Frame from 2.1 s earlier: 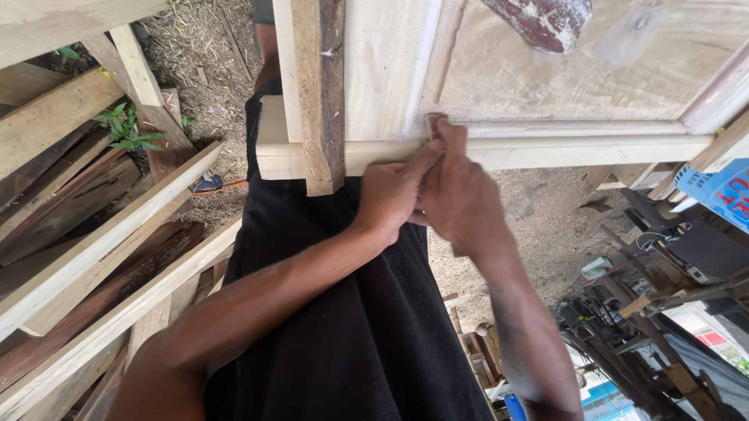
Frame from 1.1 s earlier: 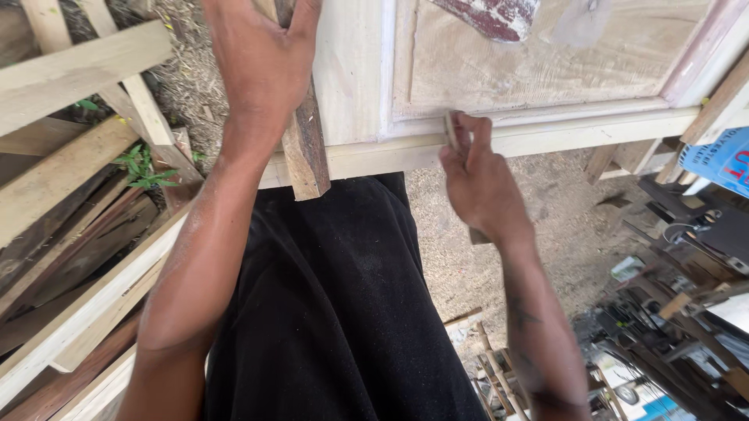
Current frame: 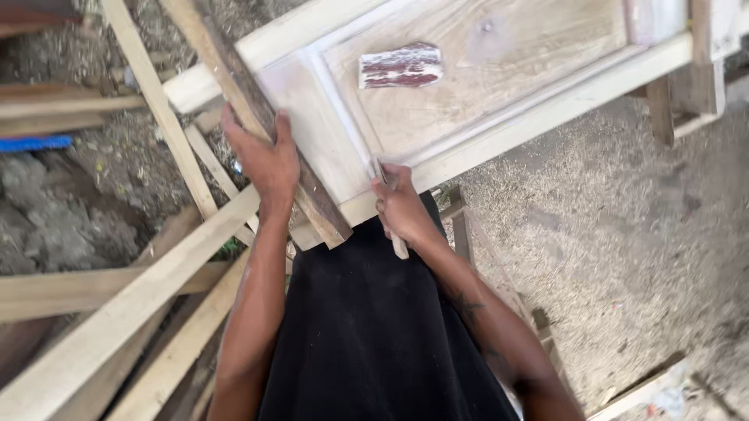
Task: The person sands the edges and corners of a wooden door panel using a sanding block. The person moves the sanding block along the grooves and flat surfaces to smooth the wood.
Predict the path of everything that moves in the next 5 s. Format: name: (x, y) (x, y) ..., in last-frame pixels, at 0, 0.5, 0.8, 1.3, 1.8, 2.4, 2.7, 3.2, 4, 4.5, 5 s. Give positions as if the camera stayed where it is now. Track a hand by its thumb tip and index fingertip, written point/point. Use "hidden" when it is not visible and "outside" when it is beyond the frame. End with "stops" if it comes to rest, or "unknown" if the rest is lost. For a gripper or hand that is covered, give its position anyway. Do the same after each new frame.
wooden sanding block wrapped in red sandpaper: (386, 199) (431, 183) (478, 161) (597, 115) (706, 65) outside outside outside outside outside outside
worn dusty piece of red sandpaper: (400, 67) (400, 67) (400, 67) (466, 56) (529, 31) stops
left hand: (281, 110)/(220, 99) (343, 107)/(294, 69) (443, 86)/(425, 31) (493, 73)/(478, 29) (561, 105)/(567, 73) (621, 81)/(614, 63) outside outside outside outside outside
right hand: (371, 176)/(381, 165) (422, 167)/(427, 147) (473, 146)/(479, 124) (610, 101)/(607, 85) (711, 55)/(718, 40) (721, 0)/outside outside outside outside outside outside

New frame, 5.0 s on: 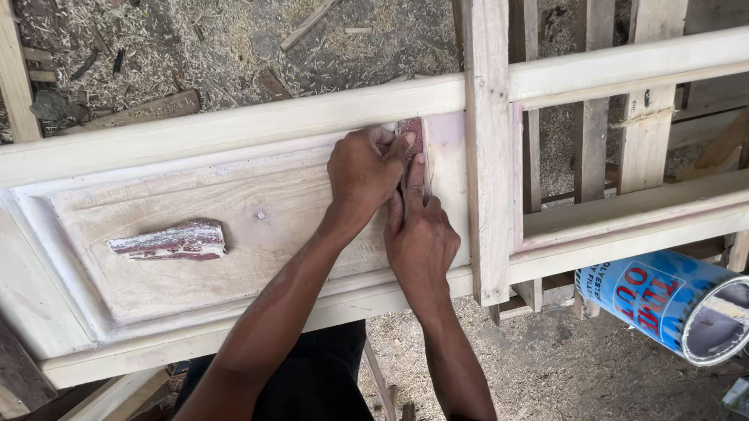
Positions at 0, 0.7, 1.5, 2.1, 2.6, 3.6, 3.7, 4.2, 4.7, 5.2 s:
wooden sanding block wrapped in red sandpaper: (412, 156) (402, 166) (398, 166) (401, 171) (400, 157) (401, 160) (399, 159) (402, 165) (403, 156) (404, 166)
left hand: (410, 140)/(398, 154) (401, 147)/(387, 165) (398, 153)/(391, 177) (398, 151)/(388, 172) (397, 146)/(388, 159) stops
right hand: (390, 193)/(419, 159) (388, 199)/(403, 169) (387, 194)/(400, 167) (389, 200)/(404, 168) (399, 191)/(405, 157) (389, 185)/(415, 151) stops

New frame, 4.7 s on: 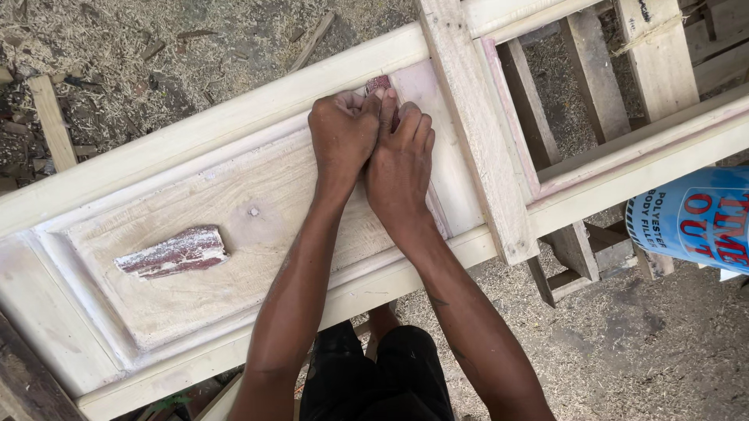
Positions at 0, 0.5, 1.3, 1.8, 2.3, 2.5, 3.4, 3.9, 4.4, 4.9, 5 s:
wooden sanding block wrapped in red sandpaper: (387, 110) (390, 119) (386, 122) (392, 134) (389, 138) (385, 122) (387, 124) (390, 115) (398, 139) (390, 123) (387, 117)
left hand: (376, 97)/(376, 118) (378, 101)/(379, 119) (376, 111)/(378, 140) (378, 117)/(376, 147) (378, 118)/(376, 145) (377, 115)/(376, 142) (379, 108)/(377, 130) (379, 109)/(377, 134) (384, 119)/(379, 148) (380, 110)/(378, 137) (377, 107)/(377, 133)
right hand: (377, 146)/(396, 97) (375, 148)/(397, 97) (372, 149)/(390, 102) (380, 157)/(392, 111) (382, 157)/(392, 110) (376, 154)/(391, 107) (375, 151)/(394, 100) (374, 151)/(396, 101) (389, 157)/(397, 113) (376, 152)/(393, 104) (377, 149)/(392, 100)

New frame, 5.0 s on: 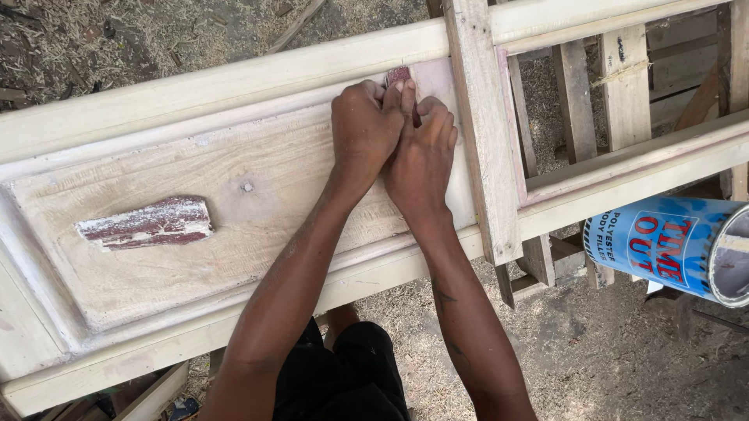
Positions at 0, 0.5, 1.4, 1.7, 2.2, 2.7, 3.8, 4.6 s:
wooden sanding block wrapped in red sandpaper: (406, 103) (407, 114) (411, 130) (437, 171) (435, 196) (472, 235) (412, 158) (415, 143)
left hand: (398, 90)/(392, 118) (398, 96)/(393, 126) (408, 107)/(406, 125) (436, 148)/(425, 165) (417, 143)/(405, 150) (413, 128)/(408, 87) (411, 136)/(408, 159) (412, 124)/(405, 149)
right hand: (389, 134)/(416, 86) (388, 138)/(412, 89) (401, 151)/(424, 112) (429, 170)/(444, 137) (422, 197)/(439, 163) (458, 235)/(479, 204) (402, 182)/(418, 146) (416, 163)/(424, 131)

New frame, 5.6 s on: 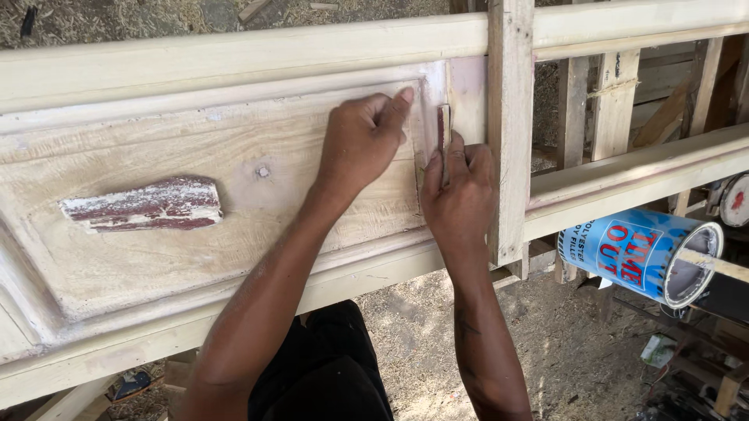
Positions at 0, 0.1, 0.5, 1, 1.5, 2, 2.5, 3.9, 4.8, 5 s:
wooden sanding block wrapped in red sandpaper: (445, 150) (441, 141) (434, 140) (436, 133) (434, 140) (436, 123) (434, 130) (445, 194) (439, 171) (435, 171)
left hand: (410, 99)/(399, 140) (383, 83)/(376, 125) (372, 79)/(369, 106) (371, 79)/(368, 99) (373, 81)/(367, 102) (376, 90)/(370, 107) (375, 82)/(369, 101) (380, 92)/(372, 107) (379, 92)/(370, 110) (378, 99)/(370, 112)
right hand: (438, 153)/(454, 135) (437, 146)/(453, 134) (427, 140)/(438, 138) (425, 140)/(437, 134) (426, 137)/(435, 134) (426, 129)/(441, 117) (426, 128)/(436, 120) (437, 194)/(454, 172) (434, 169)/(442, 157) (430, 161)/(437, 153)

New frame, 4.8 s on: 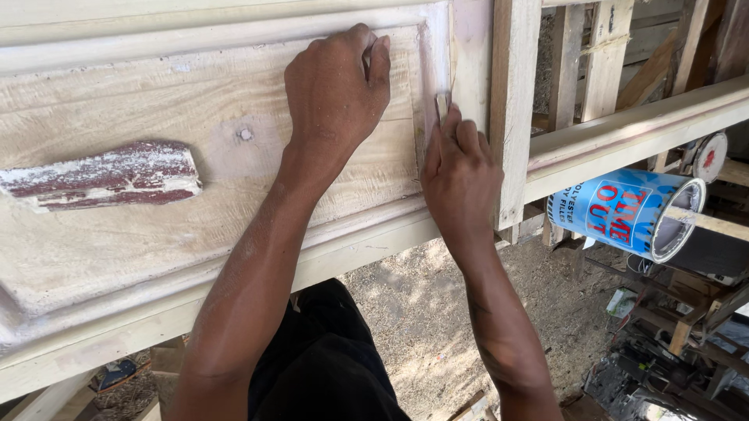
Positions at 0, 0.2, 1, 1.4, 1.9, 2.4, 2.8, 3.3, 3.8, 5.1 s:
wooden sanding block wrapped in red sandpaper: (446, 133) (441, 135) (463, 141) (454, 124) (442, 98) (443, 106) (446, 150) (441, 117) (445, 121) (471, 154)
left hand: (383, 44)/(372, 65) (382, 52)/(373, 69) (403, 57)/(395, 58) (399, 57)/(390, 65) (389, 59)/(380, 66) (395, 56)/(384, 69) (391, 58)/(383, 69) (392, 56)/(384, 68) (390, 54)/(383, 65) (456, 121)/(459, 104)
right hand: (440, 131)/(448, 119) (436, 123)/(443, 114) (459, 124)/(461, 119) (449, 122)/(457, 108) (438, 111)/(445, 94) (435, 116)/(446, 91) (443, 155)/(447, 143) (432, 132)/(438, 119) (443, 140)/(447, 113) (474, 141)/(471, 119)

